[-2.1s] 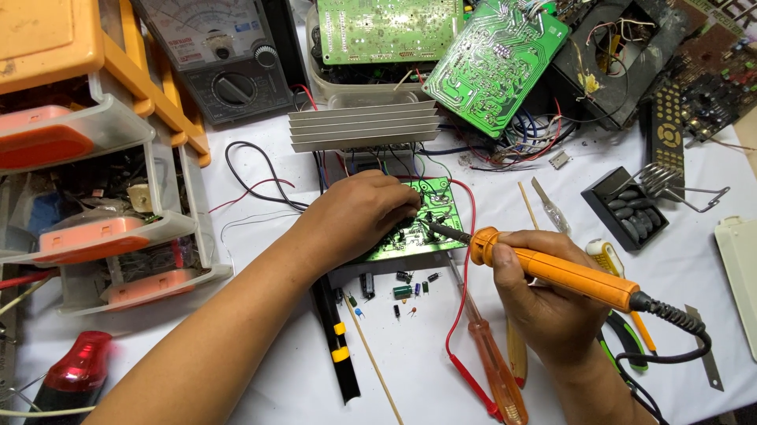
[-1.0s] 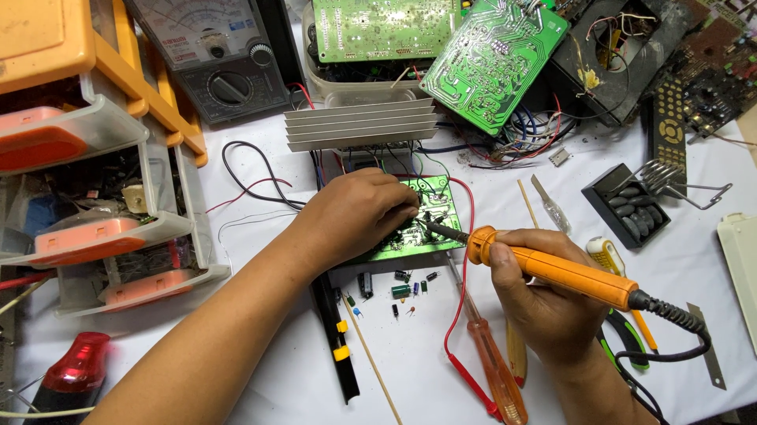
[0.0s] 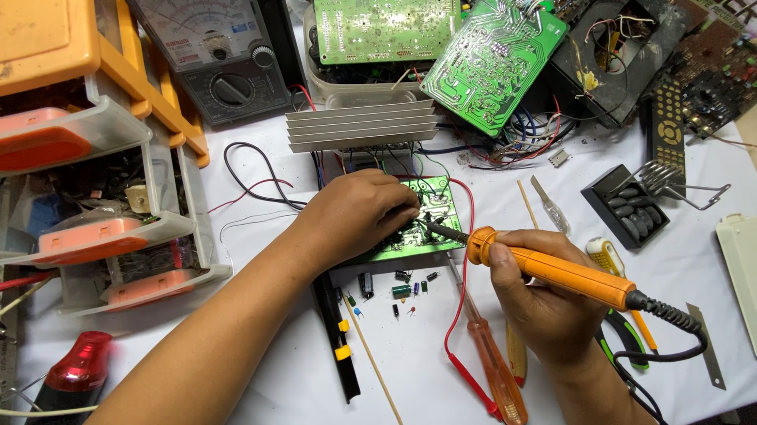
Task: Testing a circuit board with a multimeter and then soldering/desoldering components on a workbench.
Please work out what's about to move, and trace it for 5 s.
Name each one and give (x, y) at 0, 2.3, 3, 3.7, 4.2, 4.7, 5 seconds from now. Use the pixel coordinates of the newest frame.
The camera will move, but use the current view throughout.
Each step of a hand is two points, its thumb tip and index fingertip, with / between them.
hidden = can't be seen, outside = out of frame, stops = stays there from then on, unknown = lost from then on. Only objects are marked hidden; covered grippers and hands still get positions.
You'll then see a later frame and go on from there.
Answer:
orange soldering iron: (516, 256) outside outside (747, 193) outside (744, 184) (720, 172)
left hand: (416, 213)/(410, 210) (417, 212)/(415, 207) (416, 212)/(414, 208) (393, 218)/(417, 210) (382, 184)/(399, 175) (283, 273)/(288, 262) (249, 290)/(260, 275)
right hand: (501, 245)/(505, 239) outside outside outside outside outside (748, 165)/(725, 162)

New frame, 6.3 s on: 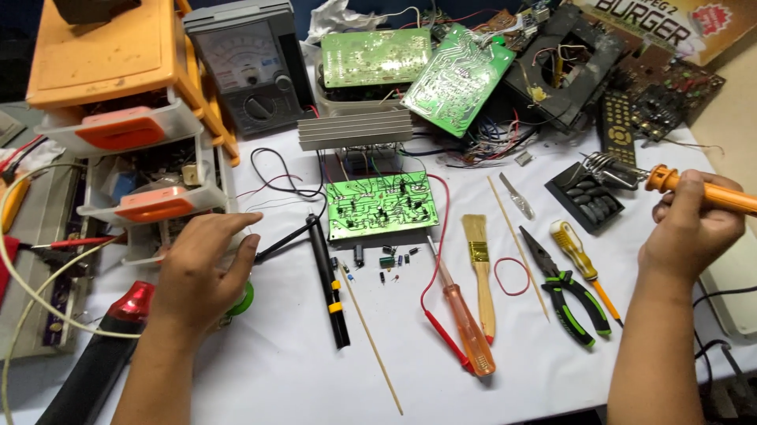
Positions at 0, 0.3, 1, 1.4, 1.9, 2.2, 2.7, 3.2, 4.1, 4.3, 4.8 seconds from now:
orange soldering iron: (677, 183) (672, 178) (599, 174) stops
green spool of solder wire: (240, 299) (240, 299) (240, 299) (240, 299) (231, 284) (224, 263) (219, 257) (218, 259) (222, 255) (224, 257) (208, 239)
left hand: (256, 238)/(258, 217) (207, 225)/(209, 200) (243, 234)/(248, 216) (252, 261)/(246, 232) (240, 303)/(241, 269) (233, 279)/(219, 250) (228, 275)/(209, 243) (227, 277)/(210, 245) (236, 268)/(227, 225) (226, 274)/(226, 218) (221, 254)/(196, 217)
right hand: (692, 175)/(690, 181) (686, 198)/(684, 196) (487, 228)/(474, 213) (428, 209)/(425, 177) (438, 206)/(436, 179) stops

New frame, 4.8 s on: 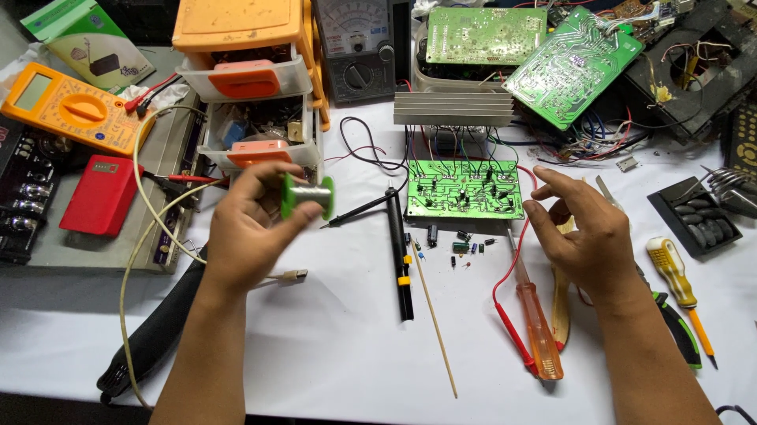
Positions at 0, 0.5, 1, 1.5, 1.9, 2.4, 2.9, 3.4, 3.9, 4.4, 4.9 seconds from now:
green spool of solder wire: (307, 196) (259, 172) (262, 176) (272, 180) (276, 183) (305, 248) (301, 253) stops
left hand: (317, 212)/(300, 174) (239, 169)/(266, 148) (248, 173)/(269, 152) (266, 186)/(271, 152) (277, 192)/(273, 154) (315, 269)/(319, 227) (327, 255)/(323, 208) (333, 148)/(339, 138) (361, 151)/(360, 152) (381, 188)/(376, 187) (362, 196)/(377, 183)
right hand: (530, 203)/(535, 174) (531, 203)/(536, 173) (531, 203)/(536, 173) (532, 204)/(537, 174) (531, 205)/(537, 174) (530, 205)/(533, 172) (539, 198)/(542, 174) (561, 198)/(597, 151) (555, 200)/(589, 155) (581, 182)/(612, 145) outside

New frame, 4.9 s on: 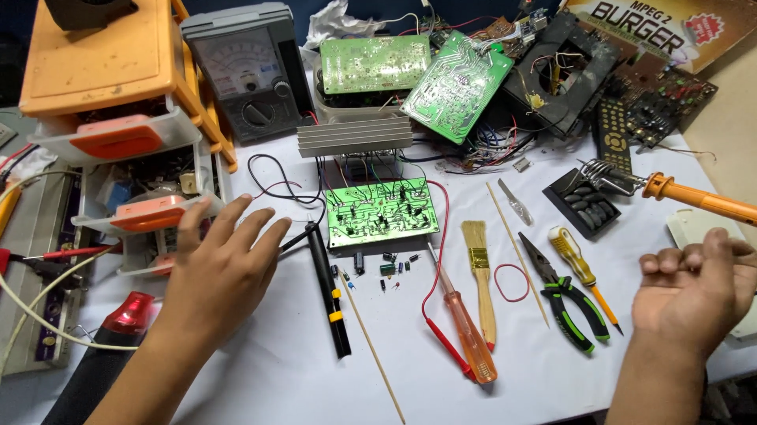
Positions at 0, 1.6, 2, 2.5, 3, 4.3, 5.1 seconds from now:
orange soldering iron: (672, 190) (722, 118) (613, 168) (572, 176) (560, 176) (554, 178) (551, 180)
black and yellow desoldering pump: (330, 293) (330, 293) (330, 293) (334, 346) (324, 355) (324, 332) (324, 332)
thin wooden stick: (373, 349) (373, 349) (373, 349) (373, 349) (367, 361) (346, 365) (346, 365)
left hand: (271, 241)/(285, 224) (327, 285)/(339, 300) (327, 284)/(341, 293) (324, 279)/(338, 292) (325, 287)/(339, 298) (341, 266)/(347, 255) (351, 287)/(356, 279)
right hand: (715, 231)/(723, 248) (733, 184)/(721, 172) (617, 165)/(620, 154) (573, 170)/(576, 163) (562, 171)/(563, 165) (558, 176)/(559, 168) (556, 178)/(557, 170)

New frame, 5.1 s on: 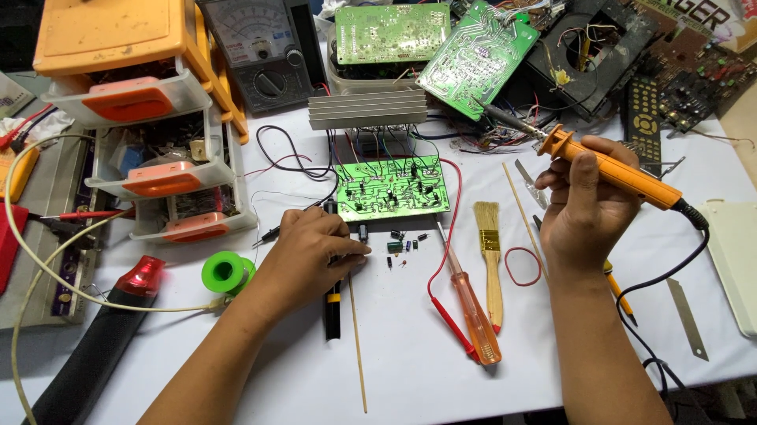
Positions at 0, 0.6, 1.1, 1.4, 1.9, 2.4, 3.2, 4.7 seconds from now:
orange soldering iron: (580, 155) (583, 157) (592, 156) (594, 156) (590, 157) (598, 157) (590, 159) (565, 164)
left hand: (362, 261)/(368, 254) (354, 247)/(368, 239) (406, 254)/(408, 247) (410, 243)/(397, 254) (394, 235)/(396, 230) (413, 246)/(401, 246) (374, 170)/(376, 169) (368, 138)/(373, 136)
right hand: (584, 153)/(586, 146) (589, 155)/(590, 147) (598, 155)/(599, 147) (603, 155)/(601, 147) (597, 156)/(595, 147) (611, 157)/(610, 152) (607, 160)/(606, 159) (579, 165)/(581, 160)

